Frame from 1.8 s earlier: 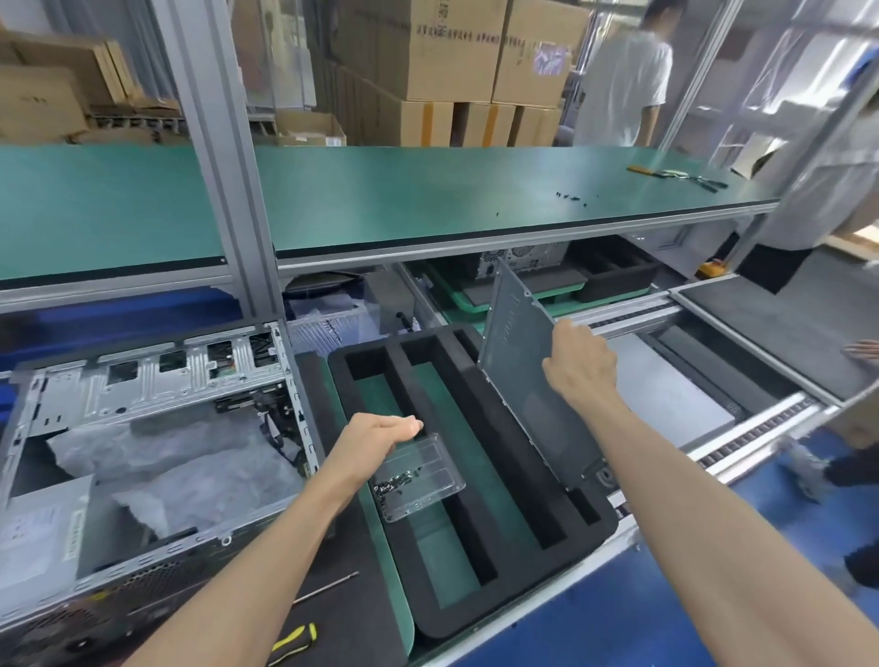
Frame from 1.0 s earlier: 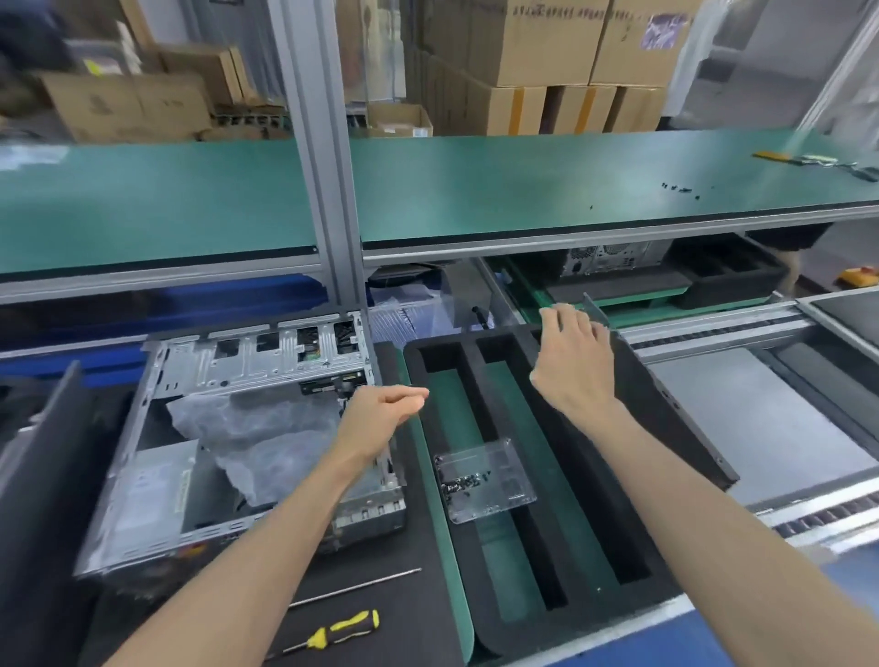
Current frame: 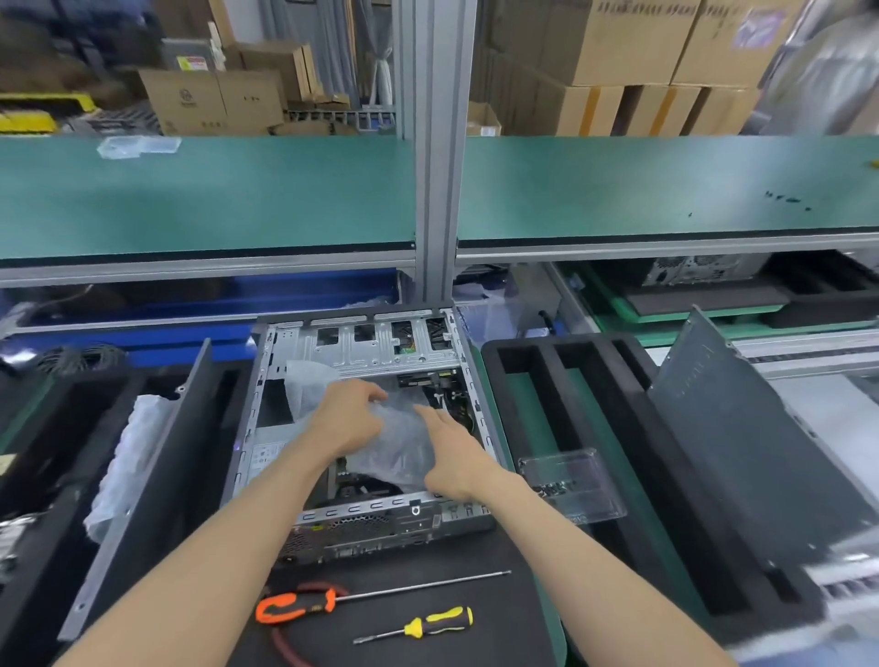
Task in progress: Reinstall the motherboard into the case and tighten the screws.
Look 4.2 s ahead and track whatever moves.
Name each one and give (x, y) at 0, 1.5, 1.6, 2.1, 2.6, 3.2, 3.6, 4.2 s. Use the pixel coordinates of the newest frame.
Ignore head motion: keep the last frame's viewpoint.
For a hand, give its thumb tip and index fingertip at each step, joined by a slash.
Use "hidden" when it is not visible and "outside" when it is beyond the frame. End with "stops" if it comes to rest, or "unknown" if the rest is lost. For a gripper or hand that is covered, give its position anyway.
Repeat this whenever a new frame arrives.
white foam packing bag: (378, 429) (614, 411) (646, 425) (643, 465) (623, 455) (637, 451) stops
left hand: (356, 414)/(384, 392) (562, 377)/(569, 348) (596, 371)/(615, 359) (617, 401)/(637, 392) (569, 394)/(577, 369) (413, 368)/(417, 335) (358, 442)/(358, 417) (353, 467)/(338, 495)
right hand: (429, 474)/(415, 400) (714, 447)/(743, 488) (716, 454)/(745, 484) (708, 520)/(681, 472) (653, 479)/(632, 462) (492, 397)/(466, 352) (390, 465)/(378, 447) (425, 621)/(420, 608)

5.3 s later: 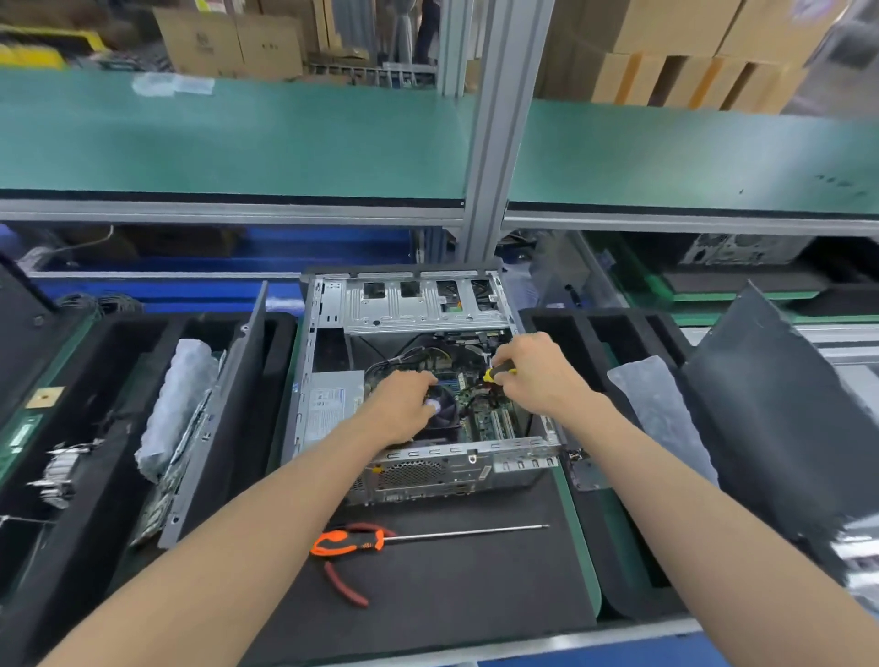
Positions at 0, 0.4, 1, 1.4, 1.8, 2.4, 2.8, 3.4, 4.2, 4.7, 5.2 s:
small yellow and black screwdriver: (490, 375) (472, 366) (469, 368) (468, 367) (461, 372) hidden hidden (464, 357) (465, 364) (466, 368) (471, 359)
left hand: (434, 399)/(433, 373) (462, 433)/(454, 384) (463, 432)/(456, 388) (464, 432)/(455, 387) (463, 431)/(456, 386) (458, 448)/(446, 377) (451, 443)/(435, 395) stops
right hand: (505, 371)/(498, 373) (482, 354)/(474, 352) (471, 361)/(468, 356) (477, 353)/(470, 353) (459, 351)/(475, 351) (458, 354)/(476, 352) (452, 351)/(471, 347) (470, 356)/(469, 359) (457, 349)/(475, 346) (459, 348)/(483, 356) (465, 356)/(477, 357)

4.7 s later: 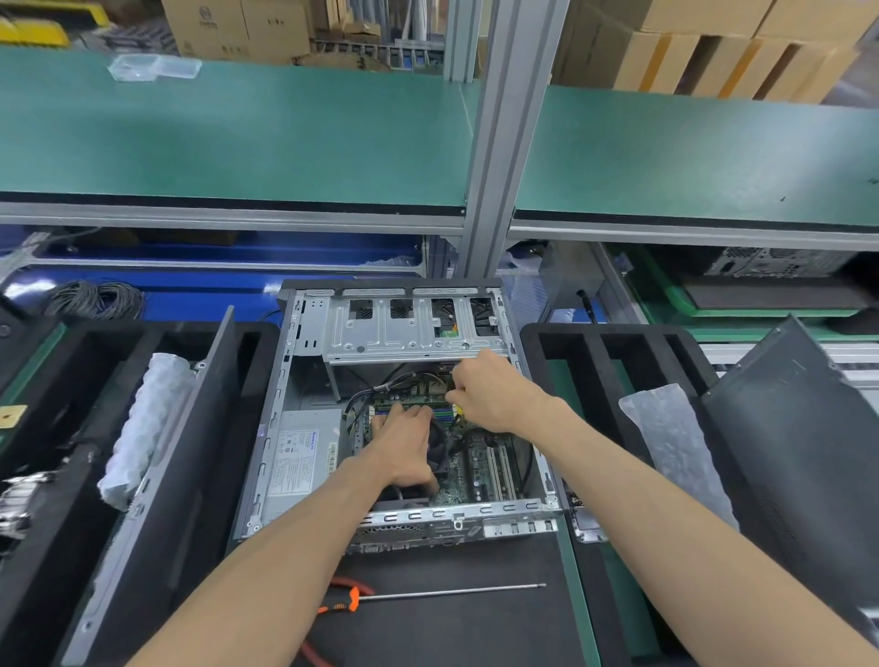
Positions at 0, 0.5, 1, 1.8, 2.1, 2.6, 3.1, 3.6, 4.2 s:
right hand: (450, 387)/(477, 399) (457, 397)/(470, 399) (451, 393)/(465, 403) (443, 392)/(466, 387) (464, 409)/(447, 410) (459, 406)/(454, 396) (454, 406)/(456, 394) (453, 401)/(449, 413) (455, 403)/(466, 410)

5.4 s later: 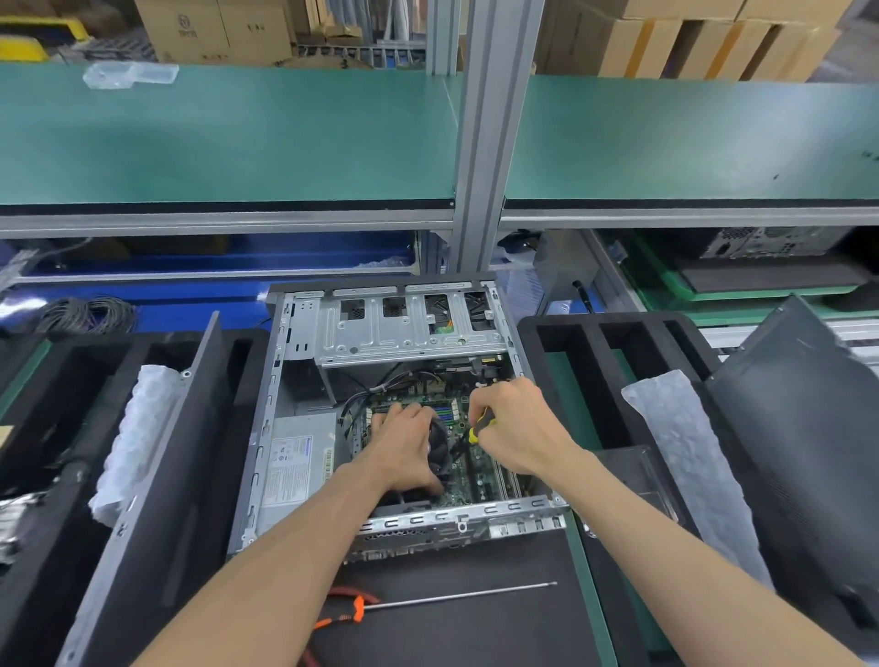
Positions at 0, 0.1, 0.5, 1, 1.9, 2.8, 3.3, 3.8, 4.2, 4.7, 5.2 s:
small yellow and black screwdriver: (475, 432) (473, 434) (472, 434) (466, 441) hidden hidden hidden (454, 414) (463, 406) (474, 395) (484, 385)
CPU cooler with black fan: (435, 446) (435, 446) (435, 446) (435, 446) (435, 446) (435, 446) (435, 446) (435, 446) (435, 446) (434, 436) (433, 427)
left hand: (448, 490)/(434, 423) (448, 490)/(434, 423) (448, 491)/(431, 426) (448, 495)/(431, 430) (450, 495)/(439, 425) (450, 494)/(433, 424) (450, 494)/(433, 425) (446, 493)/(430, 426) (449, 491)/(431, 421) (450, 482)/(428, 406) (454, 469)/(433, 394)
right hand: (497, 428)/(476, 430) (494, 428)/(475, 431) (490, 427)/(472, 429) (471, 413)/(479, 426) (451, 430)/(444, 426) (465, 433)/(473, 435) (462, 436)/(467, 433) (461, 412)/(467, 413) (470, 431)/(473, 437) (471, 411)/(472, 411) (480, 380)/(489, 380)

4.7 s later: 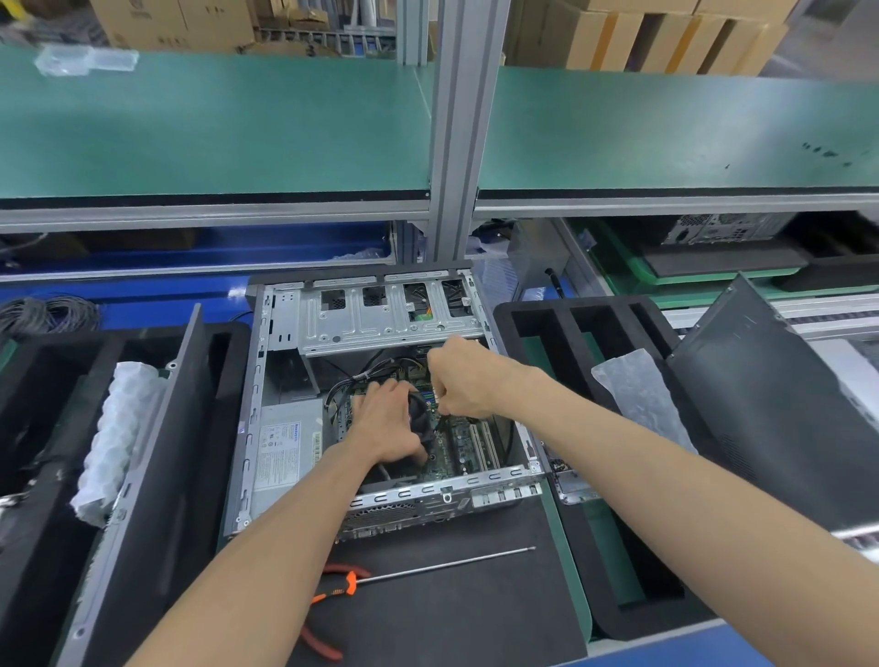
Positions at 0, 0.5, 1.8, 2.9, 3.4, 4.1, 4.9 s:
small yellow and black screwdriver: (454, 376) (464, 366) (437, 383) (446, 382) (446, 381) (448, 384) (533, 373)
CPU cooler with black fan: (418, 418) (416, 409) (396, 401) (402, 400) (402, 399) (402, 400) (496, 336)
left hand: (434, 459)/(411, 390) (438, 447)/(415, 379) (406, 434)/(398, 350) (349, 426)/(347, 412) (345, 428)/(340, 435) (339, 432)/(341, 429) (466, 374)/(474, 294)
right hand: (452, 391)/(453, 391) (460, 362)/(468, 362) (400, 390)/(431, 394) (412, 384)/(437, 388) (412, 385)/(437, 388) (414, 385)/(440, 389) (510, 332)/(501, 338)

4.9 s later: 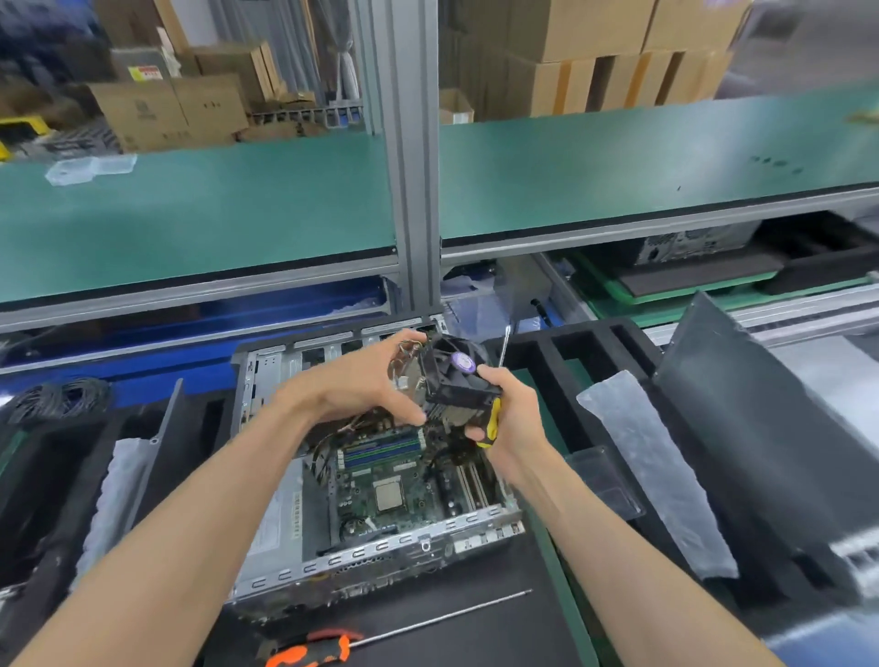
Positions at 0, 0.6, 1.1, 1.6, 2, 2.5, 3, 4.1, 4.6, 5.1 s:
small yellow and black screwdriver: (494, 410) (648, 422) (641, 427) (628, 417) (514, 368) (421, 439) (395, 450) (389, 450) (403, 445) (408, 447)
CPU cooler with black fan: (453, 378) (581, 373) (561, 411) (557, 418) (551, 418) (543, 419) stops
left hand: (423, 418)/(431, 340) (581, 395)/(569, 340) (556, 432)/(550, 392) (577, 422)/(555, 369) (455, 362)/(455, 353) (350, 468)/(352, 461) (380, 503)/(379, 474) (389, 503)/(386, 475) stops
right hand: (469, 373)/(459, 379) (634, 386)/(628, 399) (627, 407)/(624, 406) (612, 405)/(611, 402) (508, 383)/(501, 378) (420, 446)/(421, 453) (410, 491)/(414, 469) (396, 501)/(404, 465) (399, 450)/(403, 450) (412, 457)/(413, 456)

